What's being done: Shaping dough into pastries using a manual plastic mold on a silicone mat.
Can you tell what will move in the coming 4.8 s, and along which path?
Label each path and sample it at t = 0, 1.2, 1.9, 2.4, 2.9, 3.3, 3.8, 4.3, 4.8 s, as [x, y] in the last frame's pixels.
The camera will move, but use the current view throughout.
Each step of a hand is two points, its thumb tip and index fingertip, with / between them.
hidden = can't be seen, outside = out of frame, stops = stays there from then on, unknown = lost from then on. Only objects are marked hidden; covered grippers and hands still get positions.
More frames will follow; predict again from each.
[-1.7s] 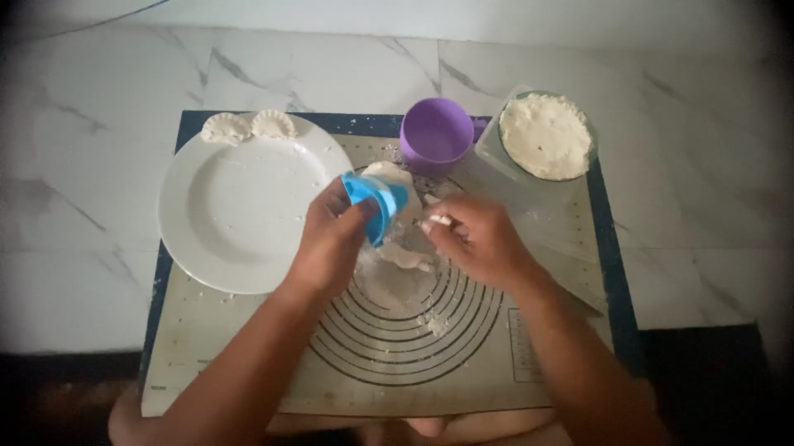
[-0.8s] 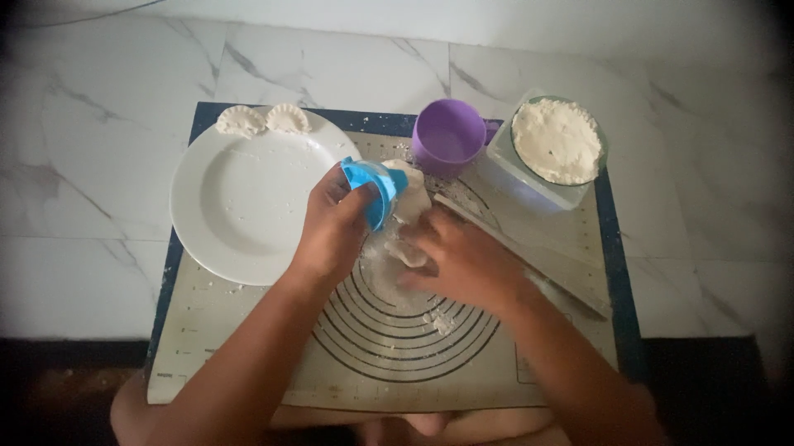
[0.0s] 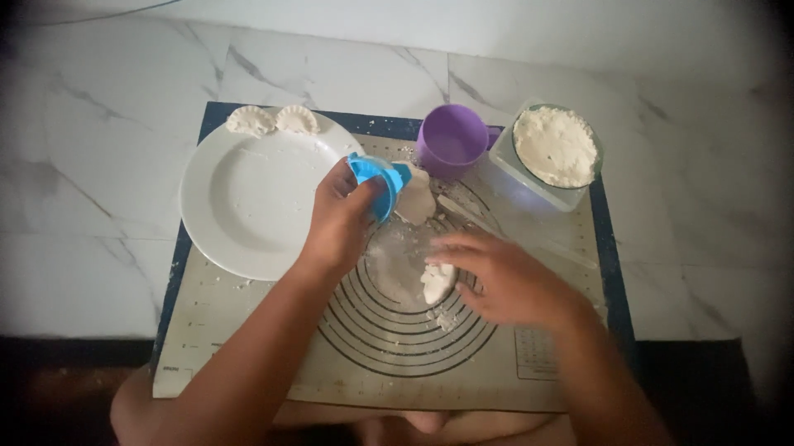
blue plastic pastry mold: [380, 183] [383, 185] [385, 186] [390, 189] stops
small lump of dough scraps: [437, 280] [428, 274] [424, 292] [438, 303] [438, 317] [440, 325] [437, 330] [439, 321] [433, 306]
left hand: [388, 178]/[381, 164] [394, 182]/[386, 171] [399, 186]/[389, 174] [400, 186]/[392, 173] [399, 186]/[391, 174] [399, 186]/[390, 173] [401, 190]/[392, 176] [403, 189]/[394, 176] [394, 195]/[394, 176]
right hand: [454, 282]/[432, 257] [399, 299]/[423, 220] [399, 302]/[398, 267] [433, 347]/[426, 277] [427, 340]/[421, 289] [426, 332]/[424, 302] [431, 338]/[421, 305] [432, 336]/[428, 319] [459, 341]/[447, 328]

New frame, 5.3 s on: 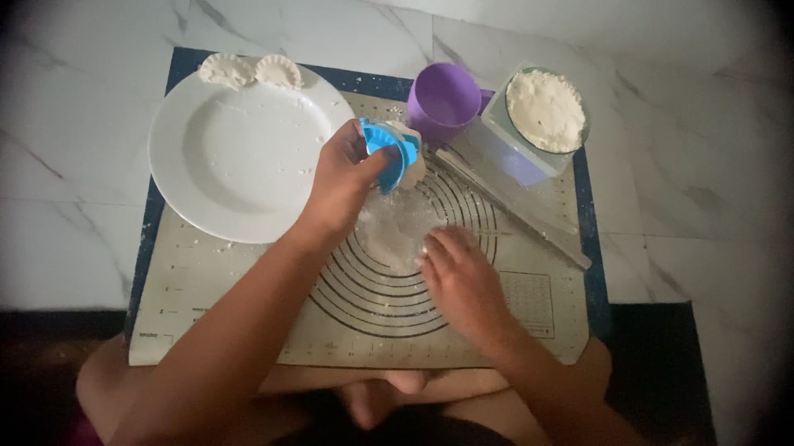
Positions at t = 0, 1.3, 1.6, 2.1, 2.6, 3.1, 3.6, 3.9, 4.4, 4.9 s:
blue plastic pastry mold: [390, 152] [389, 147] [389, 149] [386, 149] [387, 149] [381, 147] [372, 140] stops
small lump of dough scraps: [423, 258] hidden [410, 262] [448, 279] [484, 294] [390, 295] [461, 186] [445, 192] [439, 177] [442, 186]
left hand: [401, 152]/[389, 138] [398, 146]/[387, 133] [398, 149]/[387, 134] [386, 150]/[385, 138] [388, 151]/[387, 137] [386, 149]/[385, 133] [386, 135]/[375, 123] stops
right hand: [417, 256]/[419, 241] [413, 222]/[408, 205] [412, 267]/[403, 252] [397, 355]/[389, 314] [486, 307]/[485, 283] [396, 307]/[388, 286] [468, 151]/[462, 172] [438, 153]/[460, 184] [450, 155]/[426, 155] [432, 162]/[428, 171]

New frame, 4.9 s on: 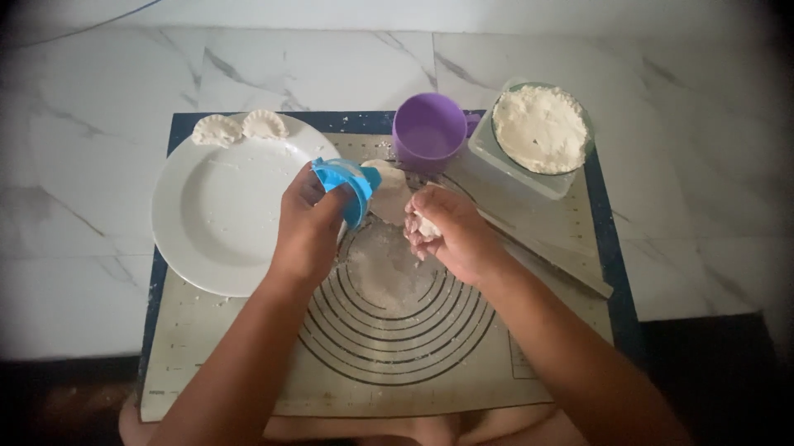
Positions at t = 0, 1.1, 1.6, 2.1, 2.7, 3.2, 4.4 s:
small lump of dough scraps: [427, 224] [423, 217] [423, 208] [437, 226] [440, 219] [445, 215] [446, 210]
right hand: [414, 200]/[412, 209] [434, 184]/[416, 198] [415, 192]/[411, 189] [410, 192]/[438, 214] [427, 198]/[429, 194] [429, 216]/[438, 193] [421, 217]/[441, 197]

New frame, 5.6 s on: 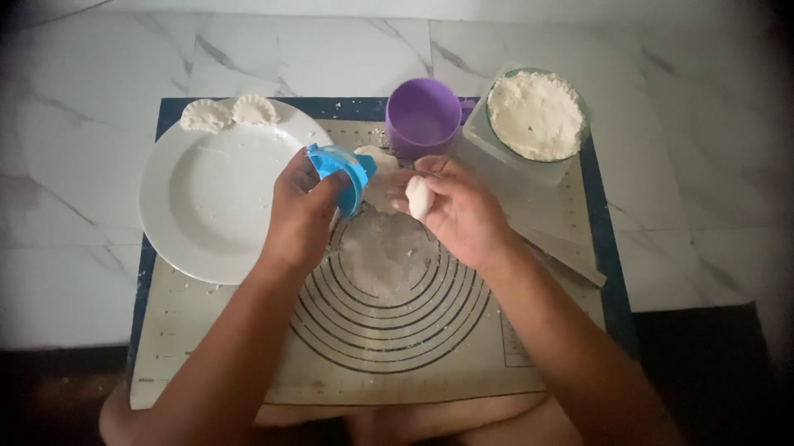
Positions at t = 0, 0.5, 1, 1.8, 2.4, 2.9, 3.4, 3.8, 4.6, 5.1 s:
blue plastic pastry mold: [341, 176] [345, 176] [343, 176] [349, 182] [380, 196] [406, 185] [391, 183] [394, 183] [410, 198] [407, 197]
small lump of dough scraps: [419, 197] [434, 208] [450, 222] [423, 235] [404, 245] stops
crimped half-moon pastry: hidden hidden hidden [354, 172] [387, 193] [409, 182] [415, 185] [420, 178] [429, 188] [428, 187]
left hand: [352, 170]/[340, 148] [357, 173]/[349, 154] [358, 175]/[351, 157] [346, 187]/[356, 169] [373, 216]/[388, 189] [409, 237]/[388, 199] [365, 191]/[371, 185] [384, 207]/[386, 196] [407, 239]/[403, 213] [405, 238]/[402, 209]
right hand: [425, 176]/[420, 165] [420, 190]/[422, 173] [455, 154]/[457, 202] [423, 191]/[426, 237] [423, 201]/[417, 176] [411, 206]/[420, 192] [435, 178]/[424, 165] [417, 192]/[431, 152] [423, 189]/[426, 174] [419, 189]/[423, 169]

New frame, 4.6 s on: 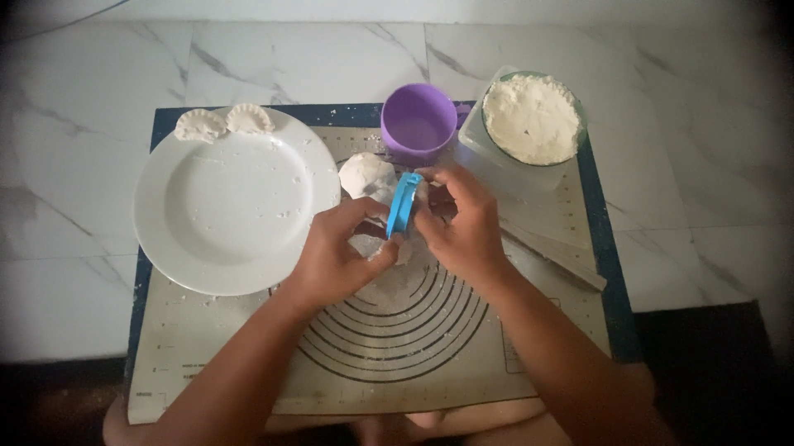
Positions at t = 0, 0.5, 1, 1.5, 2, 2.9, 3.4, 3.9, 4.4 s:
blue plastic pastry mold: [403, 204] [400, 204] [402, 199] [397, 192] [317, 138] [38, 84] [63, 119] [26, 125] [43, 122]
crimped half-moon pastry: [422, 195] [422, 193] [424, 191] [421, 186] [428, 177] [398, 208] [224, 146] [191, 148] [188, 152]
left hand: [401, 246]/[396, 219] [400, 244]/[395, 215] [397, 241]/[391, 218] [391, 234]/[385, 216] [308, 171]/[293, 171] [8, 124]/[33, 103] [55, 141]/[63, 144] [14, 142]/[24, 143] [30, 140]/[34, 139]
right hand: [416, 196]/[419, 180] [412, 195]/[416, 175] [416, 197]/[420, 169] [403, 208]/[414, 159] [440, 193]/[435, 145] [405, 208]/[396, 179] [240, 152]/[233, 130] [203, 133]/[189, 120] [204, 136]/[190, 119]

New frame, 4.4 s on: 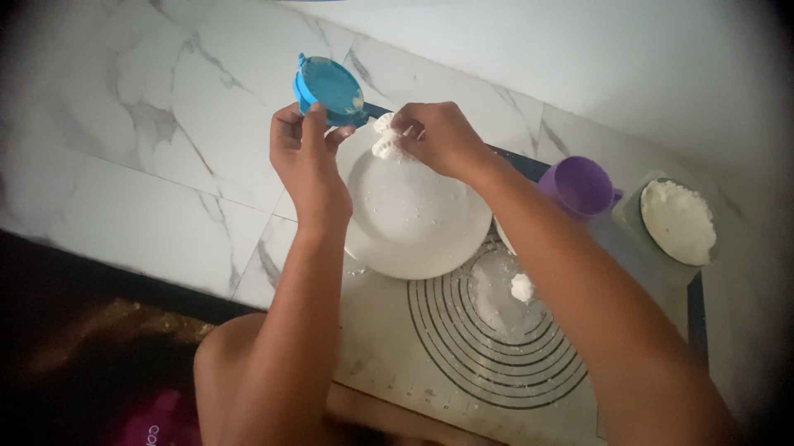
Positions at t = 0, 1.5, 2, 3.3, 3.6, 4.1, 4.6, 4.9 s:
blue plastic pastry mold: [330, 90] [504, 228] [513, 236] [494, 248] [490, 248] [506, 257] [505, 237] [496, 242]
crimped half-moon pastry: [391, 149] [407, 151] stops
clear plastic knife: hidden [668, 314] [633, 301] [530, 244] [526, 244] [532, 260] [543, 244] [539, 244]
left hand: [317, 100]/[311, 100] [474, 242]/[505, 215] [505, 232]/[505, 221] [497, 256]/[495, 237] [489, 261]/[489, 239] [507, 264]/[511, 257] [498, 252]/[509, 230] [492, 252]/[495, 233]
right hand: [405, 141]/[396, 123] [656, 315]/[650, 308] [655, 323]/[652, 316] [547, 264]/[544, 250] [544, 270]/[541, 253] [547, 271]/[537, 261] [563, 263]/[554, 248] [555, 269]/[547, 252]

